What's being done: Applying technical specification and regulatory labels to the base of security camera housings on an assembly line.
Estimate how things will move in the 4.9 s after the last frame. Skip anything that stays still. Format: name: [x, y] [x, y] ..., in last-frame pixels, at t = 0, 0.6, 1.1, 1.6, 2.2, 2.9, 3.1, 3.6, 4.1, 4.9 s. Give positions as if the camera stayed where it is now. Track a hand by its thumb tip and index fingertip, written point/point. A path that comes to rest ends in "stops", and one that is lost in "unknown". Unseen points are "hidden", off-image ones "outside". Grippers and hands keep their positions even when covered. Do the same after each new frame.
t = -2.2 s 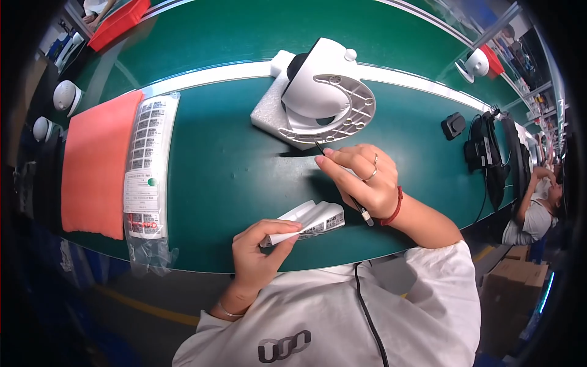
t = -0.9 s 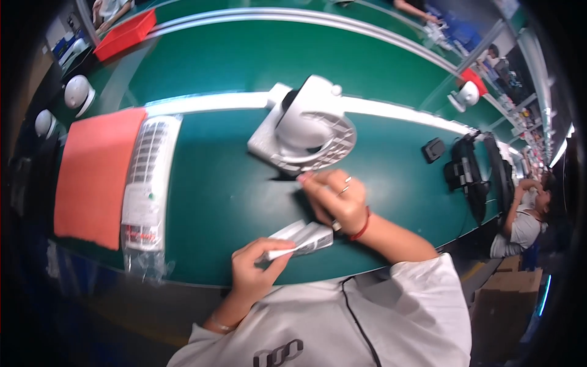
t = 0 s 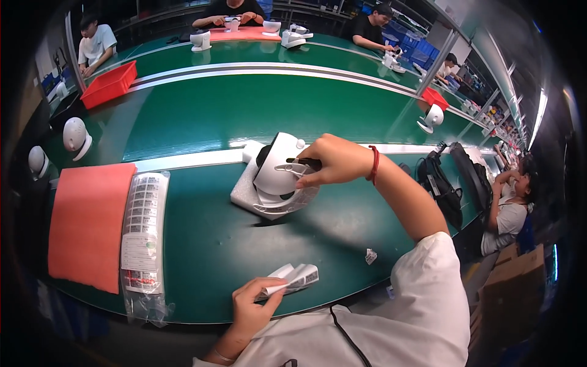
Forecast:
white round camera housing: [283, 172] [324, 100] [326, 104] [337, 104] [394, 114] stops
white foam ring holder: [248, 188] [248, 188] [248, 188] [248, 188] [294, 204] [311, 213] [311, 216] [306, 220] [292, 222] [269, 230]
folded sheet of printed labels: [291, 280] [296, 280] [297, 279] [302, 273] [295, 269] [293, 269] [294, 271] [295, 273] [302, 268] [309, 267]
black tweezers: [307, 163] [313, 137] [316, 126] [309, 125] [247, 162] [243, 186] [245, 188] [244, 191] [246, 191] [254, 185]
left hand: [281, 290]/[281, 282] [292, 291]/[292, 281] [292, 287]/[292, 277] [294, 272]/[290, 266] [281, 267]/[275, 261] [280, 267]/[276, 261] [281, 268]/[277, 264] [284, 269]/[279, 263] [293, 263]/[287, 257] [303, 264]/[296, 259]
right hand: [299, 186]/[303, 170] [310, 118]/[315, 119] [312, 129]/[317, 127] [302, 133]/[308, 129] [253, 190]/[259, 173] [264, 204]/[264, 190] [264, 204]/[265, 192] [261, 199]/[260, 192] [254, 194]/[255, 187] [256, 196]/[256, 187]

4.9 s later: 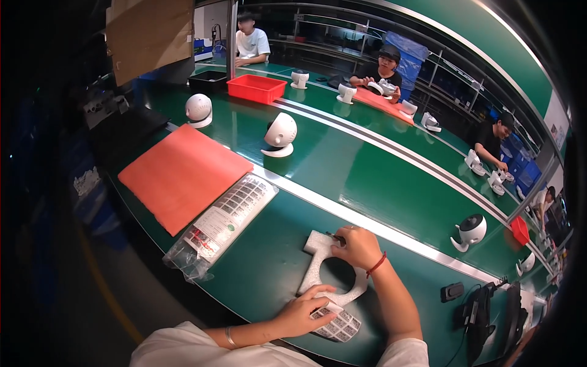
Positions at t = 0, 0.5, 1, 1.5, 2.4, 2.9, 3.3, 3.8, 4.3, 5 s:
white round camera housing: [281, 133] [281, 133] [281, 133] [281, 133] [338, 157] [356, 211] [346, 244] [354, 241] stops
white foam ring holder: [333, 271] [333, 268] [335, 265] [314, 253] stops
folded sheet of printed labels: [335, 323] [336, 327] [335, 330] [313, 326] [316, 326] [328, 328] [311, 291] [312, 290] [318, 270] [321, 275]
black tweezers: [338, 239] [338, 239] [334, 239] [343, 227] [347, 176] [395, 221] [391, 257] [347, 298] [432, 291] [382, 297]
left hand: [332, 318]/[330, 311] [333, 322]/[328, 314] [332, 326]/[331, 317] [306, 322]/[306, 313] [311, 324]/[312, 317] [324, 322]/[326, 315] [301, 285]/[302, 279] [315, 284]/[309, 280] [313, 254]/[311, 253] [326, 267]/[325, 253]
right hand: [334, 247]/[338, 241] [333, 248]/[336, 241] [333, 247]/[336, 241] [335, 231]/[336, 221] [346, 180]/[350, 177] [383, 232]/[388, 226] [357, 273]/[368, 244] [328, 290]/[339, 291] [459, 276]/[419, 275] [356, 297]/[367, 282]

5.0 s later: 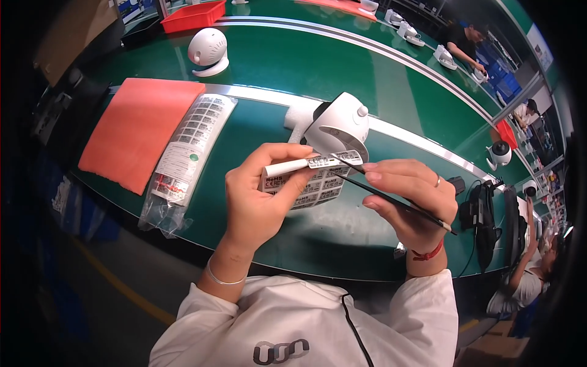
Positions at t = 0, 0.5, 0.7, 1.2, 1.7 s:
folded sheet of printed labels: [307, 180] [297, 196] [292, 206] [283, 241] [280, 250]
black tweezers: [393, 195] [390, 183] [384, 182] [343, 227] [333, 211]
small regulatory label: [321, 161] [330, 179] [317, 178] [319, 181] [318, 169]
left hand: [310, 168]/[304, 150] [293, 191]/[288, 148] [287, 200]/[284, 155] [280, 228]/[277, 191] [278, 237]/[280, 204]
right hand: [359, 200]/[369, 177] [358, 188]/[355, 179] [361, 182]/[357, 174] [338, 218]/[334, 207] [329, 203]/[326, 192]

